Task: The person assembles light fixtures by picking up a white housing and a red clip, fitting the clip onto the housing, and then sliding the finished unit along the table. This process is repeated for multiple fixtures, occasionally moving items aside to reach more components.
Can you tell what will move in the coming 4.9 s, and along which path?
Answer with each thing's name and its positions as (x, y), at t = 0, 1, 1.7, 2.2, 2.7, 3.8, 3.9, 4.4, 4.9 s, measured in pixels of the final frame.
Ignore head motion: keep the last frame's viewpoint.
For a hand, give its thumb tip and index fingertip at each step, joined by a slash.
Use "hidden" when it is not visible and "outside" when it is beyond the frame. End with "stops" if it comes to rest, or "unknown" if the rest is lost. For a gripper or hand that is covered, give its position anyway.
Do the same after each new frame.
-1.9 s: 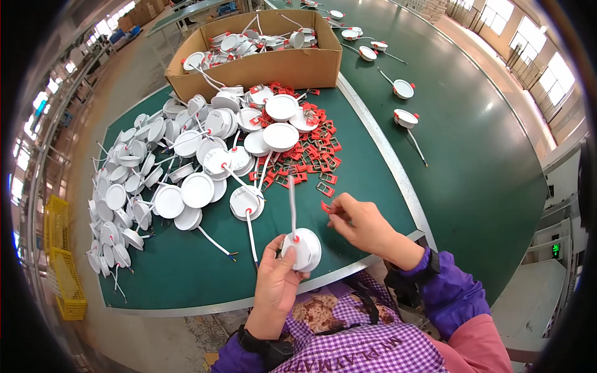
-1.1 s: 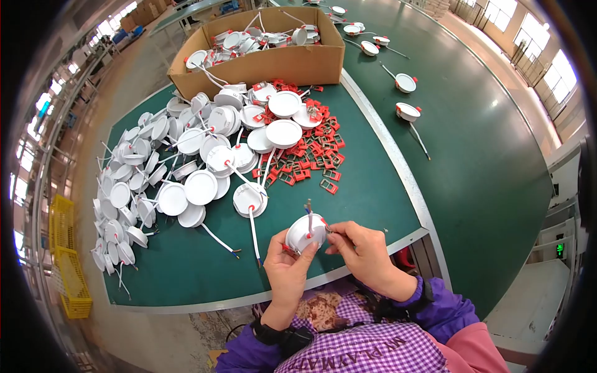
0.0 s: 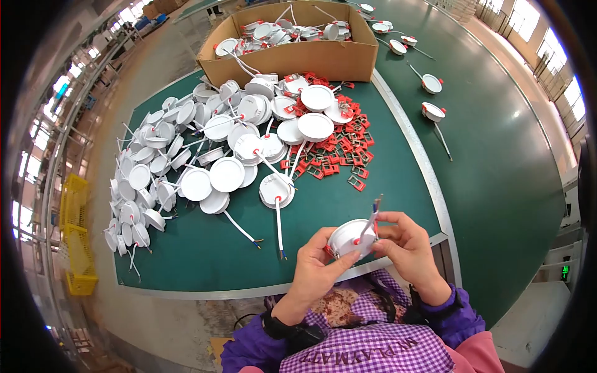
white round light fixture with cable: (352, 240) (445, 110) stops
white round light fixture with cable: (276, 190) (284, 192) (311, 226) (319, 228) (322, 233) (329, 227) (329, 225) (329, 230) (300, 242)
red spring clip: (356, 183) hidden hidden (338, 215) (339, 219) (348, 214) (349, 210) (348, 211) (292, 226)
left hand: (357, 252)/(351, 232) (288, 205)/(266, 175) (315, 224)/(304, 215) (323, 227)/(309, 218) (331, 235)/(317, 223) (339, 230)/(325, 217) (340, 228)/(326, 216) (336, 236)/(324, 222) (300, 240)/(289, 212)
right hand: (375, 241)/(377, 214) (349, 186)/(356, 183) (358, 214)/(358, 208) (349, 223)/(349, 216) (347, 237)/(345, 226) (357, 232)/(355, 221) (355, 230)/(353, 219) (350, 228)/(350, 205) (355, 179)/(362, 172)

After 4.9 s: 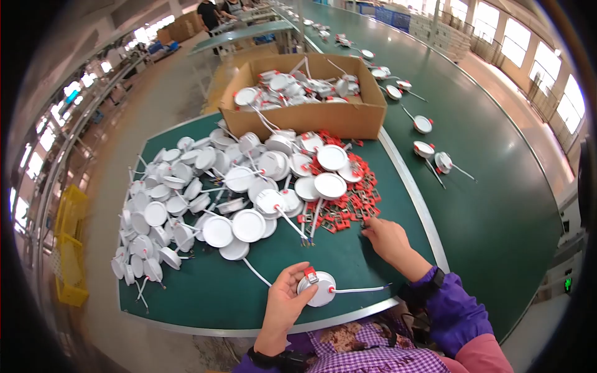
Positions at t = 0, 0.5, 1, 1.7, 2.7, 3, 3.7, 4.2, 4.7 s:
white round light fixture with cable: (317, 288) (319, 293) (300, 308) (305, 292) (296, 283) (314, 289) (453, 169) stops
white round light fixture with cable: (217, 231) (217, 231) (217, 231) (217, 231) (217, 231) (217, 231) (221, 226) (272, 246) (263, 259)
white round light fixture with cable: (234, 249) (234, 249) (234, 249) (234, 249) (234, 249) (234, 249) (234, 249) (287, 265) (288, 270)
red spring clip: (367, 224) hidden hidden (365, 235) (286, 274) (310, 275) hidden hidden hidden
left hand: (318, 287)/(307, 262) (300, 293)/(298, 283) (288, 314)/(288, 302) (301, 298)/(297, 282) (285, 293)/(279, 281) (304, 299)/(300, 284) (231, 225)/(212, 206) (291, 250)/(270, 228) (265, 259)/(254, 234)
right hand: (363, 233)/(370, 226) (362, 245)/(370, 240) (374, 252)/(371, 247) (368, 243)/(371, 240) (298, 281)/(295, 271) (318, 288)/(315, 266) (448, 210)/(448, 198) (349, 219)/(347, 215) (349, 232)/(350, 226)

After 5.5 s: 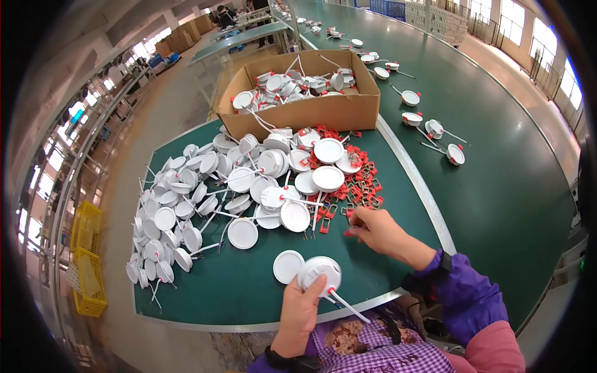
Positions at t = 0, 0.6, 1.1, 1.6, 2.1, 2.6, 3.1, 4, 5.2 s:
white round light fixture with cable: (320, 276) (341, 267) (378, 236) (353, 251) (351, 261) (354, 269) (304, 269) (348, 246) (366, 263)
red spring clip: (349, 232) (359, 254) (390, 226) (366, 243) (368, 249) (364, 255) (291, 263) hidden (350, 282)
red spring clip: hidden (356, 219) (356, 219) (356, 219) (356, 219) (356, 219) (359, 226) (366, 243) (387, 258)
left hand: (321, 277)/(318, 265) (344, 268)/(336, 258) (375, 244)/(368, 232) (358, 261)/(348, 249) (359, 272)/(350, 258) (362, 279)/(355, 261) (300, 270)/(290, 255) (349, 259)/(339, 247) (375, 282)/(368, 265)
right hand: (352, 230)/(356, 224) (363, 257)/(365, 252) (400, 234)/(398, 229) (374, 256)/(373, 248) (373, 262)/(375, 247) (370, 262)/(368, 247) (360, 227)/(354, 222) (372, 251)/(373, 241) (389, 270)/(391, 247)

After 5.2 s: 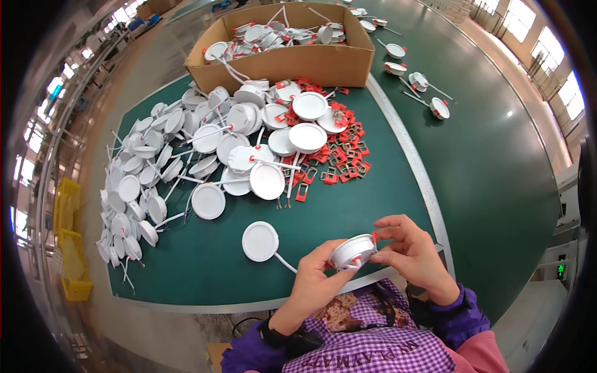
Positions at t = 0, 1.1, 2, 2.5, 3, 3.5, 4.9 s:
white round light fixture with cable: (353, 253) (469, 155) stops
white round light fixture with cable: (260, 241) (263, 238) (315, 236) (320, 236) (326, 239) (330, 242) (311, 243)
red spring clip: (302, 192) (301, 193) (331, 222) (335, 223) (346, 224) (349, 224) hidden
left hand: (359, 266)/(351, 245) (259, 255)/(268, 229) (317, 239)/(313, 222) (326, 243)/(316, 225) (334, 245)/(330, 232) (337, 249)/(334, 230) (311, 250)/(307, 230)
right hand: (376, 253)/(379, 226) (325, 204)/(311, 192) (340, 233)/(340, 223) (342, 239)/(343, 231) (348, 240)/(350, 235) (353, 241)/(360, 223) (376, 196)/(379, 191)

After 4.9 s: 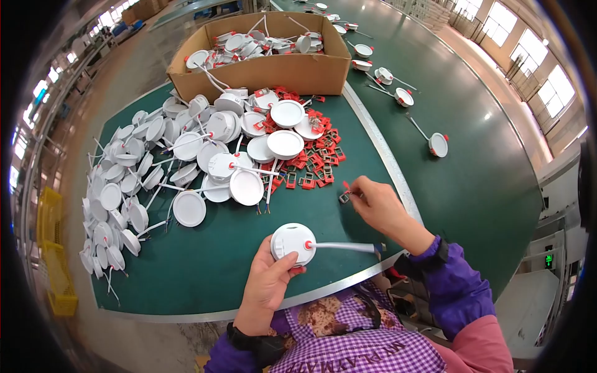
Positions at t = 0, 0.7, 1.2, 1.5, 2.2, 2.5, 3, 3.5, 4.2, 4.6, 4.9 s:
white round light fixture with cable: (293, 244) (308, 242) (306, 243) (307, 247) (336, 254) (413, 187) (455, 143) stops
white round light fixture with cable: (246, 186) (246, 186) (246, 186) (246, 186) (246, 186) (246, 186) (252, 185) (291, 221) (300, 234) stops
red spring clip: (347, 186) (322, 227) (322, 228) (328, 231) (353, 234) (430, 177) hidden hidden hidden hidden hidden
red spring clip: (345, 197) (345, 197) (345, 197) (345, 197) (345, 197) (345, 197) (344, 200) (343, 207) (319, 220) (324, 216) (316, 224)
left hand: (293, 252)/(288, 233) (314, 247)/(306, 231) (317, 249)/(310, 232) (318, 253)/(313, 236) (343, 265)/(337, 244) (301, 237)/(301, 204) (238, 194)/(248, 173) (294, 232)/(289, 218) (308, 243)/(300, 227) stops
right hand: (353, 197)/(356, 193) (340, 231)/(338, 220) (335, 247)/(331, 235) (334, 250)/(335, 240) (358, 248)/(351, 226) (428, 188)/(427, 175) (349, 205)/(349, 202) (345, 212)/(352, 208) (327, 238)/(326, 229) (339, 224)/(336, 214) (330, 236)/(327, 227)

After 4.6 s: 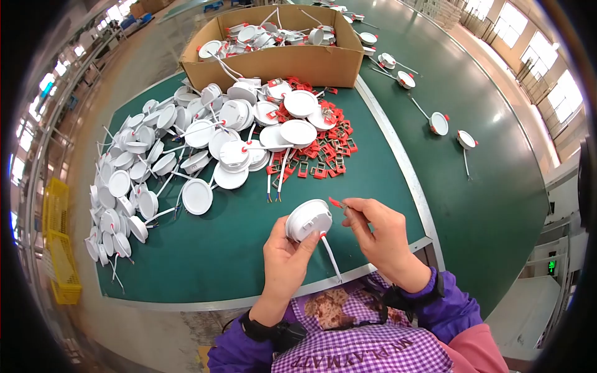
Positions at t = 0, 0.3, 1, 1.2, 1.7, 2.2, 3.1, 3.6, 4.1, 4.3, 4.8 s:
white round light fixture with cable: (309, 221) (310, 223) (312, 230) (316, 232) (308, 243) (263, 241) (282, 231) (283, 230) (284, 229) (290, 233) (312, 237)
red spring clip: (337, 203) (329, 211) (331, 214) (336, 217) (320, 223) (300, 233) (265, 250) (268, 249) (268, 247) (273, 250) (292, 253)
red spring clip: hidden hidden hidden hidden hidden (320, 171) (303, 222) (298, 215) (301, 214) (308, 216) (332, 219)
left hand: (317, 231)/(309, 214) (319, 234)/(310, 218) (320, 240)/(314, 225) (325, 240)/(319, 226) (321, 245)/(316, 230) (245, 234)/(249, 219) (289, 239)/(277, 226) (292, 239)/(280, 224) (294, 239)/(284, 226) (300, 242)/(290, 229) (323, 249)/(314, 235)
right hand: (351, 213)/(348, 203) (342, 224)/(338, 216) (339, 230)/(341, 219) (338, 234)/(339, 209) (326, 236)/(325, 211) (320, 178)/(324, 163) (309, 235)/(313, 228) (310, 231)/(309, 222) (311, 230)/(311, 222) (315, 233)/(316, 224) (337, 237)/(341, 231)

